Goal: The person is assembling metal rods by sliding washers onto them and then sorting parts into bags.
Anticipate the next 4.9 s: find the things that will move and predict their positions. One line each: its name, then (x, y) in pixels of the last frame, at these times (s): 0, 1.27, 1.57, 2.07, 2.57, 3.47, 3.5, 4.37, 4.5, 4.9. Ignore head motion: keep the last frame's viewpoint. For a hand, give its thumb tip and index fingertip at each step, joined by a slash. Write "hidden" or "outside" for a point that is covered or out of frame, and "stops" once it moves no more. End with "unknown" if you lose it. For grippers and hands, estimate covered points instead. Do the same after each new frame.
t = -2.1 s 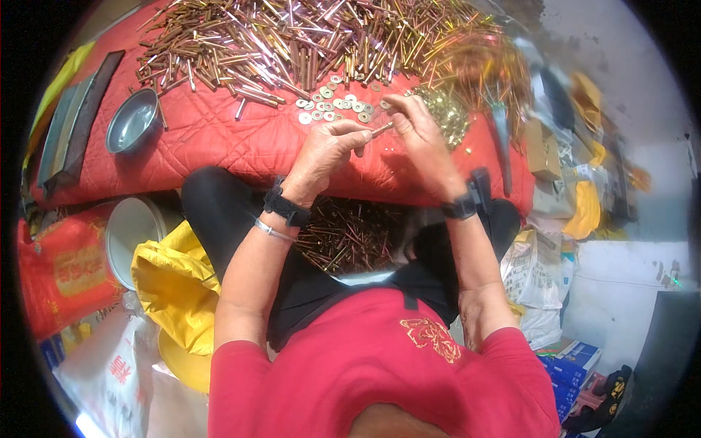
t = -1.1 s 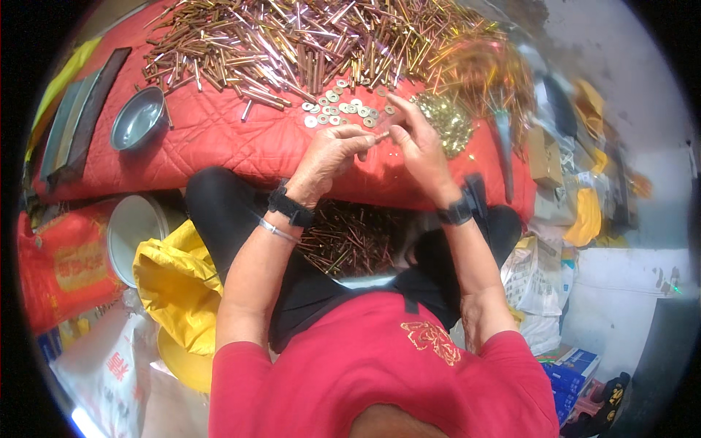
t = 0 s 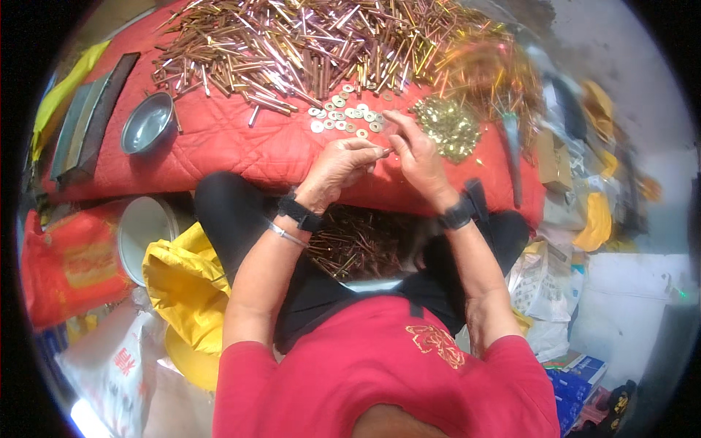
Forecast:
copper-colored metal sleeve: hidden hidden (308, 91) (331, 122) (338, 124) (341, 124) (344, 123) (374, 143) (381, 172) (346, 121)
copper-colored metal sleeve: hidden hidden (302, 90) (317, 109) (313, 113) (311, 115) (314, 114) (355, 126) (373, 154) (326, 109)
thin threaded metal bolt: hidden hidden hidden (394, 148) (384, 140) (380, 134) (382, 133) (397, 142) (392, 172) (354, 126)
left hand: (379, 150)/(381, 156) (278, 110)/(262, 90) (306, 95)/(313, 102) (330, 108)/(336, 108) (328, 115)/(330, 109) (335, 113)/(334, 112) (335, 113)/(335, 111) (368, 146)/(371, 153) (372, 167)/(376, 174) (332, 112)/(341, 115)
right hand: (393, 137)/(388, 116) (458, 97)/(456, 98) (439, 114)/(432, 105) (401, 150)/(393, 144) (394, 142)/(389, 140) (387, 128)/(384, 127) (385, 126)/(381, 126) (404, 148)/(393, 139) (403, 174)/(391, 168) (370, 122)/(367, 123)

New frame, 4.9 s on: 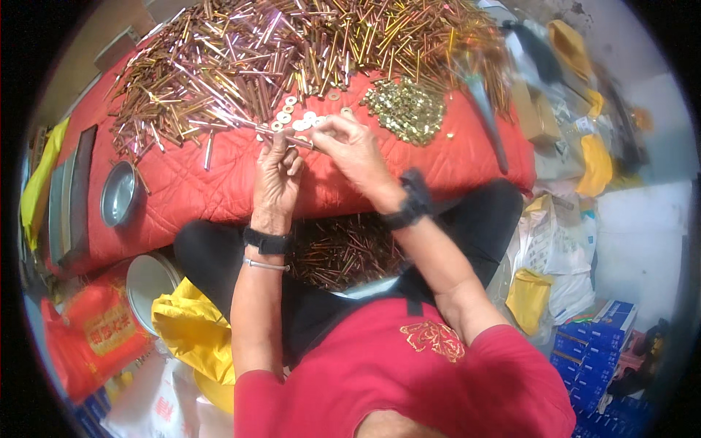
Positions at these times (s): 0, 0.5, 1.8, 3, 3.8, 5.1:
copper-colored metal sleeve: (291, 139) (296, 143) (336, 154) (333, 151) (338, 154) hidden
copper-colored metal sleeve: (268, 134) (279, 139) (308, 146) (303, 141) (307, 144) (310, 141)
thin threaded metal bolt: (300, 142) (299, 135) (342, 149) (337, 148) (342, 151) hidden
left hand: (275, 135)/(286, 134) (289, 140)/(304, 139) (326, 154)/(327, 157) (321, 149)/(323, 152) (325, 153)/(326, 155) (317, 155)/(316, 142)
right hand: (314, 134)/(313, 135) (368, 104)/(366, 100) (348, 133)/(357, 147) (343, 133)/(337, 102) (342, 128)/(335, 108) (398, 70)/(386, 66)

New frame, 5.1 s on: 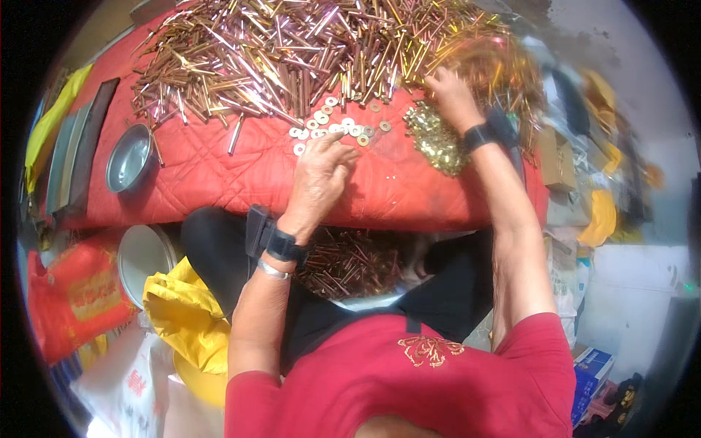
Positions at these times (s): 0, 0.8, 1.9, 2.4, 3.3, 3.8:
copper-colored metal sleeve: (343, 146) (313, 134) (348, 142) (368, 177) (321, 146) (359, 150)
thin threaded metal bolt: hidden (402, 121) (379, 132) (381, 180) (323, 136) (363, 146)
left hand: (348, 161)/(349, 149) (314, 133)/(326, 136) (337, 143)/(346, 143) (359, 175)/(364, 168) (316, 135)/(329, 133) (355, 155)/(358, 156)
right hand: (439, 91)/(428, 85) (404, 128)/(403, 115) (395, 131)/(390, 123) (395, 182)/(385, 175) (406, 129)/(406, 124) (377, 140)/(372, 135)

